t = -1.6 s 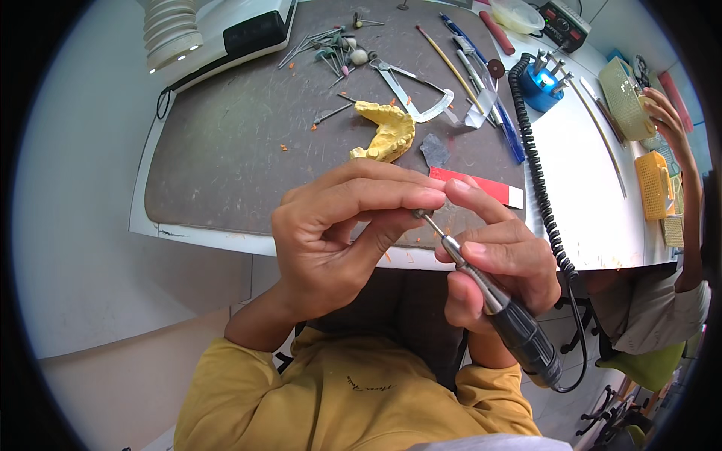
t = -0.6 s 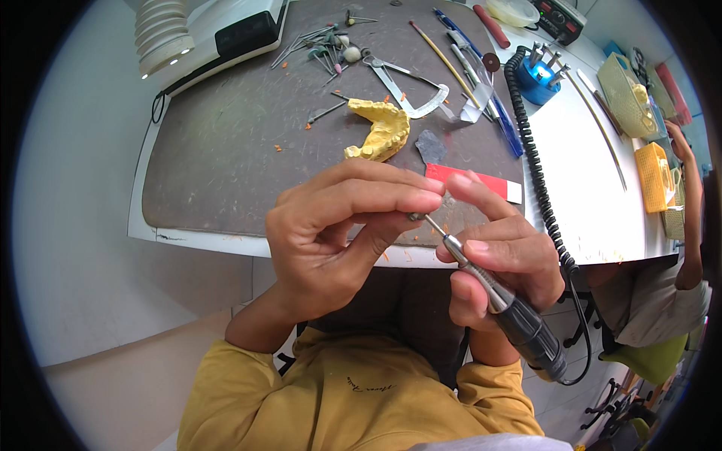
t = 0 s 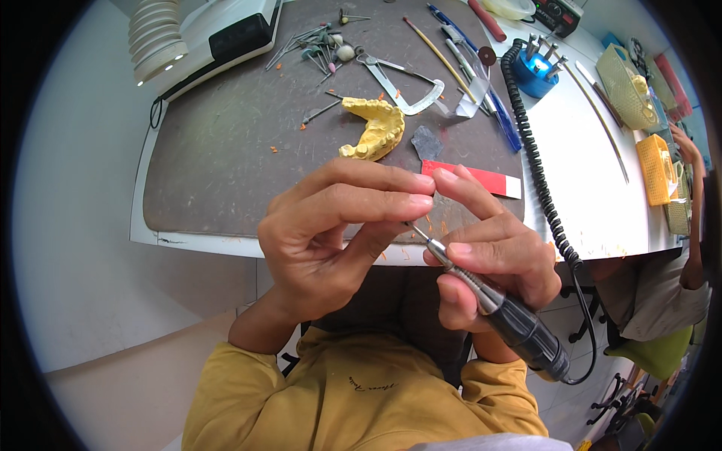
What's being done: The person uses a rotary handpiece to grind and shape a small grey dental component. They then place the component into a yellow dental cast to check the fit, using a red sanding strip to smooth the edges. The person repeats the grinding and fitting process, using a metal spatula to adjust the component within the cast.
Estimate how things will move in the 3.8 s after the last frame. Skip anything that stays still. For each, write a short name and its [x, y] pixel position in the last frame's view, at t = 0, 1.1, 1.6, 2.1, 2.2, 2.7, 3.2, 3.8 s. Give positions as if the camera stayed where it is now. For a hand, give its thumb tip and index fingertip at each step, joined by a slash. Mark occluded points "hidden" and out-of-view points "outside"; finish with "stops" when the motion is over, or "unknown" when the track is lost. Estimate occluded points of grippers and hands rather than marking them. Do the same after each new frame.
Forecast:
black and silver rotary handpiece: [505, 312] [508, 312] [514, 310] [516, 309] stops
left hand: [408, 219]/[420, 201] [408, 222]/[420, 204] [410, 230]/[421, 216] stops
right hand: [435, 286]/[457, 245] [436, 287]/[461, 246] [441, 288]/[462, 250] [440, 292]/[464, 252] [439, 292]/[465, 252] [451, 291]/[470, 252] [439, 292]/[461, 255] [444, 288]/[462, 253]

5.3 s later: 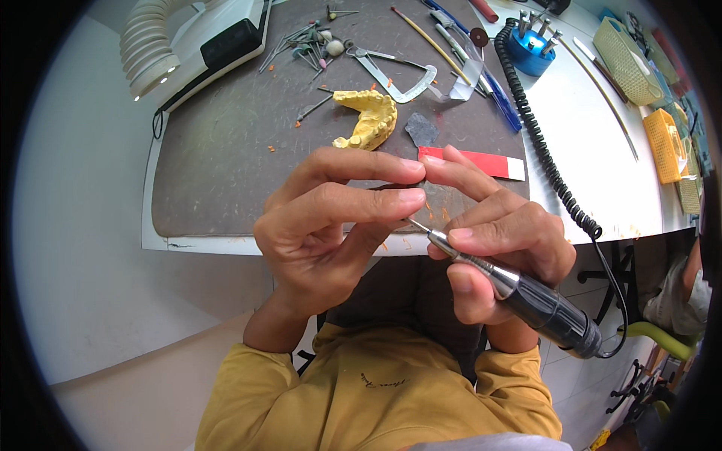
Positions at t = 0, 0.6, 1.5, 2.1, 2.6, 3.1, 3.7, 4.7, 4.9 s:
black and silver rotary handpiece: [523, 293] [524, 289] [533, 272] [523, 278] [509, 281] [510, 279] [517, 281] [645, 198] [648, 135]
left hand: [409, 216]/[415, 199] [407, 212]/[412, 191] [398, 174]/[406, 153] [407, 197]/[404, 168] [409, 200]/[404, 173] [406, 203]/[406, 172] [409, 207]/[403, 180] [336, 196]/[352, 179] [313, 192]/[332, 178]
right hand: [445, 271]/[460, 237] [451, 263]/[467, 224] [461, 239]/[487, 203] [466, 248]/[477, 214] [429, 235]/[452, 213] [442, 235]/[459, 210] [449, 247]/[459, 220] [634, 155]/[616, 176] [631, 136]/[621, 130]

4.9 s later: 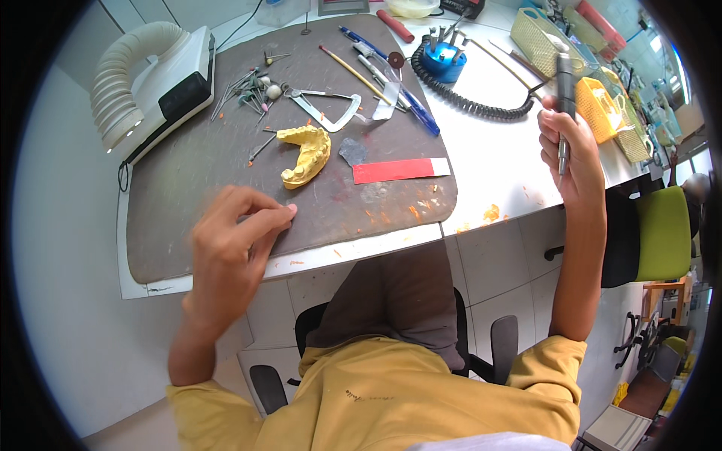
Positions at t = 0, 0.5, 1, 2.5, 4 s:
black and silver rotary handpiece: [565, 104] [491, 72] [487, 78] stops
small grey dental bridge: hidden [266, 94] [265, 100] [285, 131] [286, 136]
yellow dental cast: [309, 154] [309, 154] [311, 151] [297, 124] [295, 125]
left hand: [271, 220]/[284, 205] [272, 100]/[266, 91] [260, 102]/[271, 82] [276, 134]/[282, 122] [274, 130]/[283, 135]
right hand: [548, 110]/[540, 108] [496, 70]/[517, 60] [320, 188]/[308, 127] [318, 171]/[298, 85] [317, 172]/[295, 88]

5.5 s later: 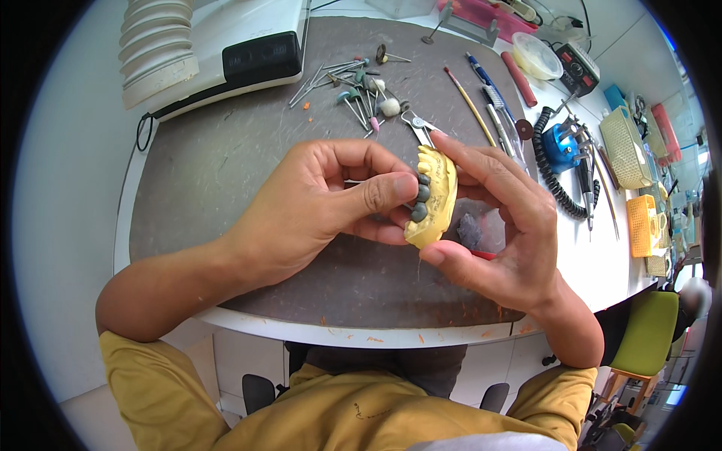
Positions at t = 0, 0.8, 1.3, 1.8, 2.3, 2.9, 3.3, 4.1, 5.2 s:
small grey dental bridge: [421, 196] [426, 251] [422, 249] [421, 258] [417, 253] [421, 252] [421, 253] [422, 247] [420, 247]
yellow dental cast: [435, 197] [445, 229] [437, 233] [433, 243] [433, 238] stops
red sanding strip: [484, 255] [484, 255] [495, 256] [489, 251] [465, 267] [458, 262] [456, 260] [456, 261] [444, 262]
left hand: [414, 177]/[411, 190] [397, 260]/[432, 225] [399, 263]/[431, 227] [405, 270]/[419, 246] [417, 262]/[419, 243] [416, 259]/[422, 243] [417, 259]/[420, 244] stops
right hand: [423, 256]/[442, 136] [527, 205]/[543, 157] [494, 272]/[503, 252] [498, 270]/[503, 260] [471, 276]/[471, 263] [467, 267]/[466, 256] [466, 266]/[466, 254] [461, 275]/[462, 260] [451, 275]/[455, 261]

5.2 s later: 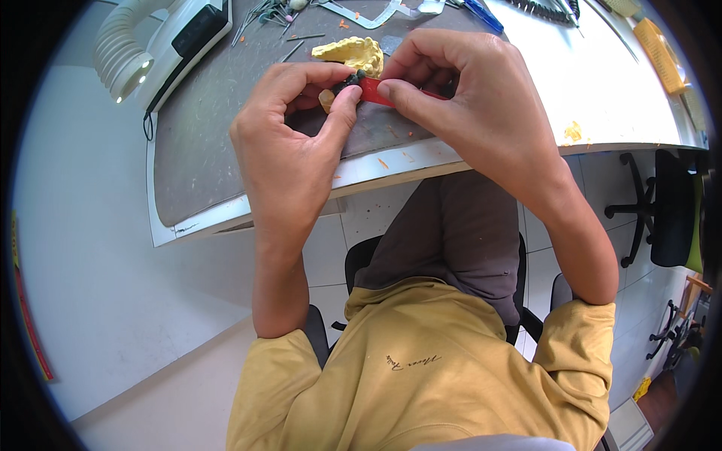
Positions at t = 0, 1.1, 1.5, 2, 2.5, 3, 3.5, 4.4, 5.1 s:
small grey dental bridge: [351, 79] [355, 76] [349, 81] [347, 85] [387, 82] [378, 103] [385, 106] [381, 102] [370, 99]
yellow dental cast: [357, 61] [355, 60] [353, 61] [349, 70] [384, 77] [388, 76] [391, 76] [388, 73] [385, 79]
red sanding strip: [400, 92] [402, 91] [395, 98] [415, 111] [444, 98] [425, 132] [443, 133] [429, 125] [428, 68]
left hand: [352, 92]/[343, 74] [348, 83]/[347, 68] [349, 84]/[345, 73] [354, 100]/[344, 67] [383, 126]/[373, 75] [376, 121]/[374, 86] [372, 115]/[375, 92] [370, 112]/[367, 93] [371, 109]/[368, 87]
right hand: [388, 86]/[394, 76] [386, 86]/[392, 71] [407, 58]/[410, 54] [383, 59]/[376, 45] [411, 52]/[405, 52] [418, 105]/[438, 83] [433, 123]/[437, 111] [414, 111]/[429, 109] [445, 80]/[446, 60]

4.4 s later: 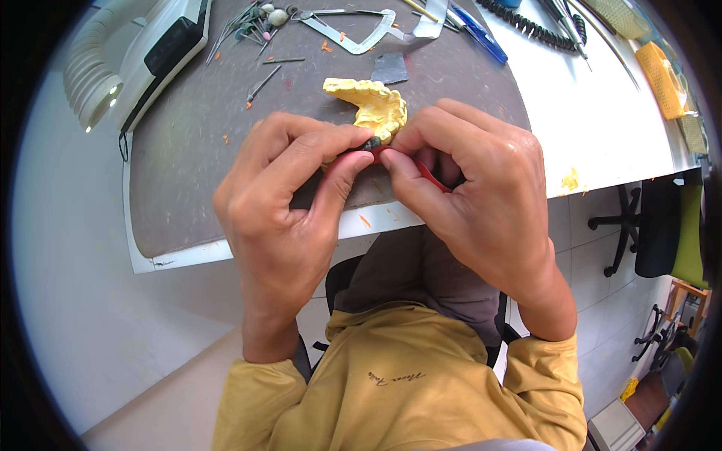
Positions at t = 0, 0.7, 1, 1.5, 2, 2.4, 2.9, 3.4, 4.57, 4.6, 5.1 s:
small grey dental bridge: [367, 144] [355, 141] [355, 144] [362, 123] [364, 136] [379, 137] [380, 144] [379, 131] [320, 115] [307, 119] [303, 122]
yellow dental cast: [376, 110] [373, 119] [373, 120] [389, 122] [385, 133] [397, 141] [396, 138] [401, 126] [396, 108] [389, 104] [402, 79]
red sanding strip: [417, 168] [421, 104] [488, 89] stops
left hand: [354, 154]/[351, 134] [355, 151]/[353, 129] [353, 157]/[352, 121] [345, 138]/[349, 112] [354, 148]/[356, 123] [371, 148]/[373, 130] [365, 129]/[374, 129] [379, 141]/[384, 124] [333, 132]/[319, 110] [323, 132]/[307, 109] [306, 129]/[303, 103]
right hand: [403, 154]/[420, 154] [440, 120]/[443, 97] [429, 118]/[427, 43] [380, 186]/[391, 57] [391, 197]/[383, 67] [400, 199]/[391, 73] [397, 195]/[396, 67] [402, 179]/[395, 61] [398, 149]/[401, 50] [397, 143]/[396, 46] outside/[588, 25]

